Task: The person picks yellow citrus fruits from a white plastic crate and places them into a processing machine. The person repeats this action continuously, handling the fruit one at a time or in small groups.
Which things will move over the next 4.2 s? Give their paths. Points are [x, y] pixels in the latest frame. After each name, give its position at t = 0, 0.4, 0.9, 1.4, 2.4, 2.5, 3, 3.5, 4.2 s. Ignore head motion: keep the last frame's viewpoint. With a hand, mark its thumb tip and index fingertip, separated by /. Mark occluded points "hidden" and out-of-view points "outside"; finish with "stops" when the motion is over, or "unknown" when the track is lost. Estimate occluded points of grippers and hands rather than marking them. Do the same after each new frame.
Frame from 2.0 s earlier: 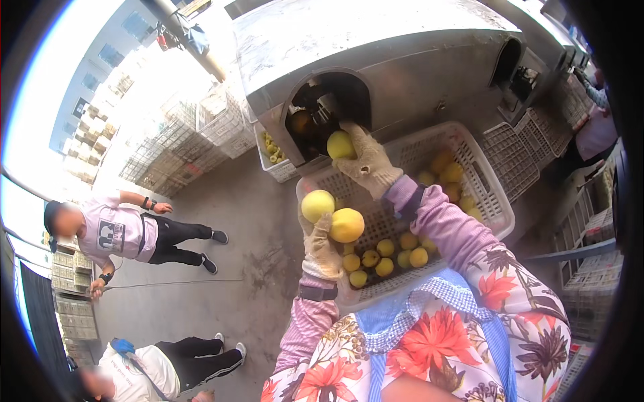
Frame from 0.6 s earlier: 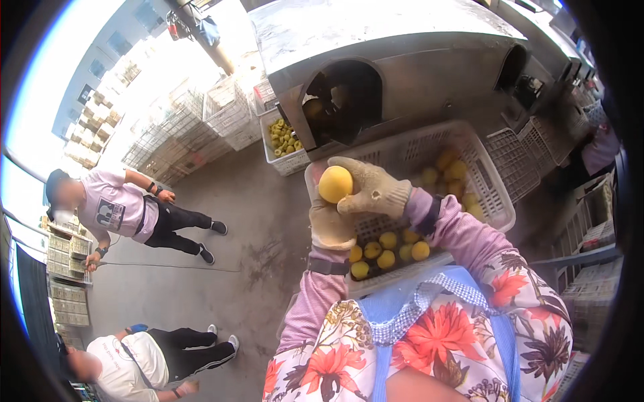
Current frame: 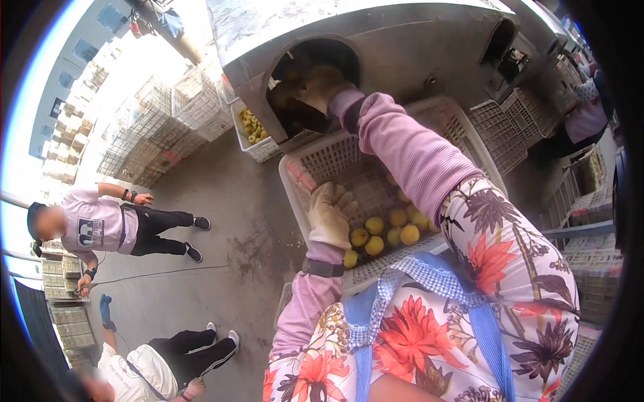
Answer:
yellow-green fruit: hidden hidden hidden [353, 180] [297, 183] [300, 180] [303, 101] hidden hidden
yellow fruit: hidden hidden hidden [392, 177] [327, 190] [325, 189] [323, 182] [320, 167] [288, 64]
left hand: [328, 186]/[332, 181] [384, 234]/[379, 220] [377, 231]/[358, 215] [399, 191]/[375, 164] [271, 188]/[299, 163] [274, 179]/[302, 155] [324, 177]/[301, 160] [339, 177]/[315, 159] [354, 178]/[354, 176]
right hand: [284, 92]/[294, 69] [408, 178]/[406, 170] [406, 188]/[406, 181] [381, 158]/[371, 136] [285, 103]/[297, 80] [291, 146]/[302, 122] [302, 113]/[305, 85] [307, 182]/[319, 147] [322, 96]/[325, 73]

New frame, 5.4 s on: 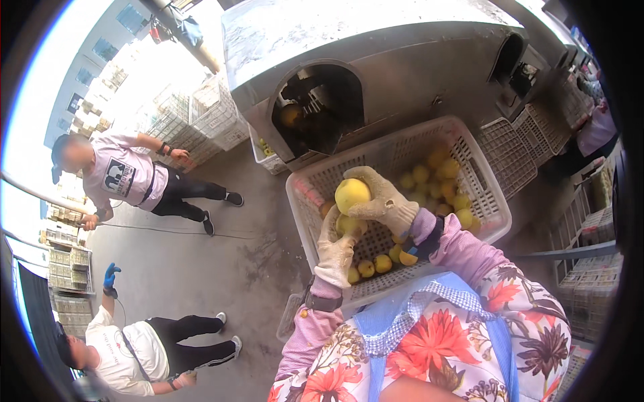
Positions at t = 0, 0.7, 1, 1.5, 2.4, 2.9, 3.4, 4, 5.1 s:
yellow-green fruit: [350, 225] [317, 201] [341, 156] [355, 167] hidden hidden hidden hidden hidden
yellow fruit: hidden hidden hidden hidden hidden [377, 186] [368, 192] [299, 95] hidden
golden yellow fruit: hidden hidden hidden hidden hidden [339, 191] [336, 202] [315, 192] [315, 127]
lumpy yellow fruit: hidden hidden hidden hidden hidden [361, 205] [355, 219] hidden [332, 231]
left hand: [359, 226]/[342, 203] [311, 209]/[315, 186] [357, 186]/[329, 166] [372, 266]/[368, 251] [384, 256]/[377, 240] [326, 195]/[346, 185] [322, 211]/[341, 196] [330, 200]/[309, 178] [309, 204]/[333, 197]
right hand: [348, 208]/[344, 177] [305, 146]/[305, 128] [335, 154]/[332, 143] [358, 161]/[351, 157] [388, 197]/[383, 185] [385, 202]/[377, 179] [355, 197]/[358, 172] [302, 127]/[315, 104] [322, 149]/[324, 118]

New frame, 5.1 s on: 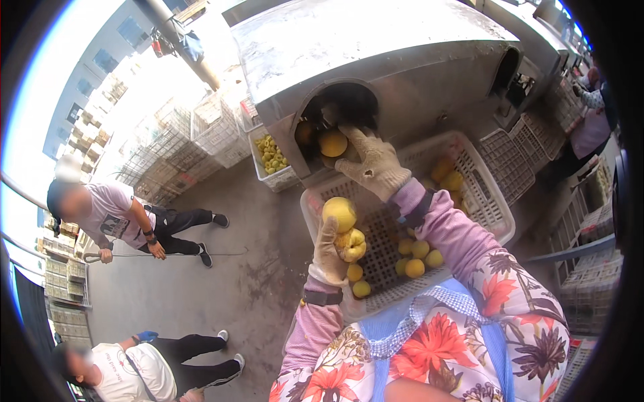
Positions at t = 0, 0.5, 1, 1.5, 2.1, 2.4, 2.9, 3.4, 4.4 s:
golden yellow fruit: [333, 143] [348, 176] [345, 157] hidden hidden hidden hidden hidden hidden
blemished yellow fruit: [338, 214] [303, 225] [317, 220] [317, 226] [347, 203] [339, 153] hidden hidden hidden
lumpy yellow fruit: [350, 244] [326, 250] [341, 243] [339, 248] [360, 237] [347, 219] [327, 210] [330, 196] hidden
left hand: [328, 218]/[349, 211] [281, 238]/[315, 211] [297, 231]/[321, 207] [294, 236]/[323, 215] [330, 210]/[358, 200] [331, 201]/[335, 189] [332, 211]/[328, 198] [306, 214]/[325, 199] [366, 287]/[355, 270]
right hand: [340, 165]/[341, 134] [355, 170]/[337, 155] [341, 177]/[352, 146] [319, 125]/[317, 104] [353, 212]/[351, 181] [335, 175]/[347, 139] [316, 149]/[315, 117] [330, 201]/[321, 184] [373, 273]/[369, 266]

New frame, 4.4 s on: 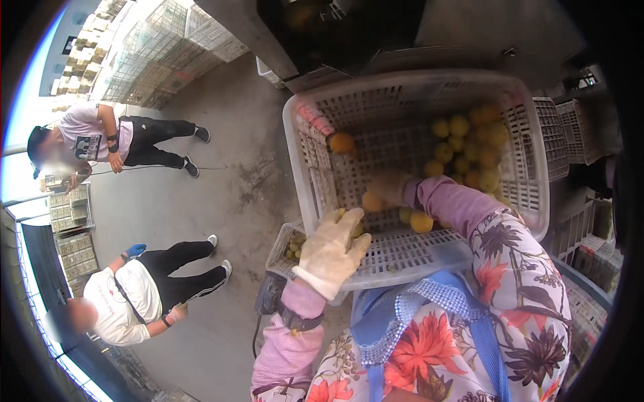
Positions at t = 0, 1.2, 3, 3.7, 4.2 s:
golden yellow fruit: [373, 200] [404, 139] hidden hidden hidden
yellow-green fruit: hidden [413, 204] [325, 146] [341, 129] hidden
left hand: [357, 241]/[347, 214] [398, 168]/[423, 161] [340, 147]/[323, 119] [319, 127]/[315, 103] [300, 133]/[297, 121]
right hand: [371, 208]/[368, 199] [406, 182]/[399, 104] [326, 21]/outside [321, 144]/[326, 85] [311, 18]/outside

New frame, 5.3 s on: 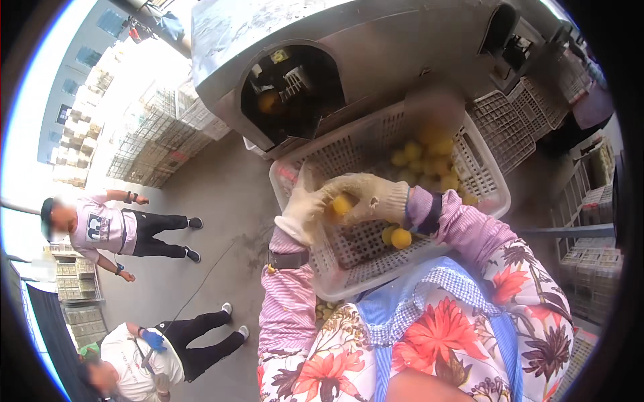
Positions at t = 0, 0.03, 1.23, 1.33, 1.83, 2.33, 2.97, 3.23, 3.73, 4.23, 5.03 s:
yellow fruit: hidden hidden hidden hidden hidden [363, 220] [345, 216] [338, 212] [299, 112] hidden hidden
yellow-green fruit: hidden hidden hidden hidden hidden [348, 176] [300, 176] [305, 179] [274, 189] [290, 185] [295, 104]
yellow fruit: hidden hidden hidden hidden hidden [323, 188] [277, 195] [279, 198] [251, 211] [259, 203] [272, 179]
pale yellow-green fruit: hidden hidden hidden hidden hidden [345, 200] [307, 194] [308, 201] [281, 214] [292, 220] [301, 204]
left hand: [335, 184]/[315, 161] [321, 183]/[304, 163] [392, 217]/[385, 202] [409, 226]/[403, 206] [397, 214]/[390, 206] [309, 189]/[347, 171] [266, 197]/[291, 172] [264, 200]/[290, 172] [238, 216]/[260, 188] [245, 214]/[271, 180] [276, 183]/[282, 170]
right hand: [337, 226]/[318, 193] [331, 215]/[318, 182] [403, 187]/[397, 174] [406, 191]/[403, 182] [395, 197]/[391, 191] [377, 227]/[350, 199] [341, 223]/[334, 197] [334, 236]/[333, 188] [293, 128]/[302, 92] [275, 162]/[271, 128] [289, 122]/[297, 92]

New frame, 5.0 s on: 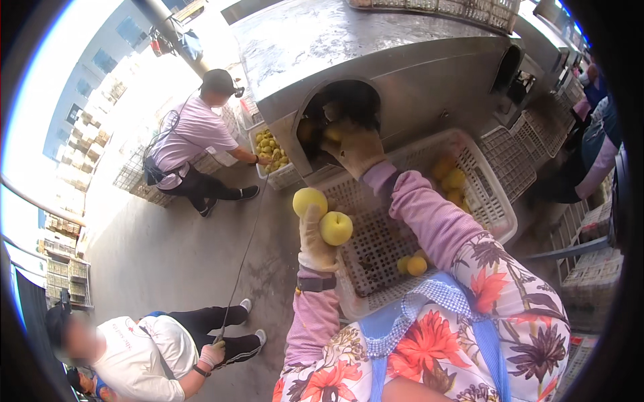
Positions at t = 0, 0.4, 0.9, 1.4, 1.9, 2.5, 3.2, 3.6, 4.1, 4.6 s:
yellow fruit: [310, 203] [325, 201] [353, 202] [327, 139] hidden hidden hidden hidden hidden hidden
pale yellow-green fruit: [336, 228] [346, 231] [368, 250] [329, 223] [332, 205] hidden hidden hidden hidden hidden
yellow fruit: hidden hidden hidden hidden hidden hidden hidden [427, 177] [428, 174] [332, 139]
golden yellow fruit: hidden hidden hidden hidden hidden hidden hidden [383, 290] [379, 275] [348, 247]
left hand: [315, 206]/[318, 195] [344, 204]/[314, 187] [362, 216]/[345, 192] [307, 209]/[315, 199] [311, 201]/[308, 185] [389, 215]/[385, 213] [411, 282]/[404, 269] [393, 288]/[387, 286] [388, 270]/[387, 268] [333, 233]/[338, 213]
right hand: [325, 151]/[334, 123] [336, 155]/[348, 120] [352, 217]/[346, 181] [321, 156]/[329, 130] [326, 206]/[332, 158] [307, 129]/[317, 112] [424, 202]/[423, 196] [435, 177]/[420, 165] [440, 169]/[420, 165] [324, 149]/[332, 112]

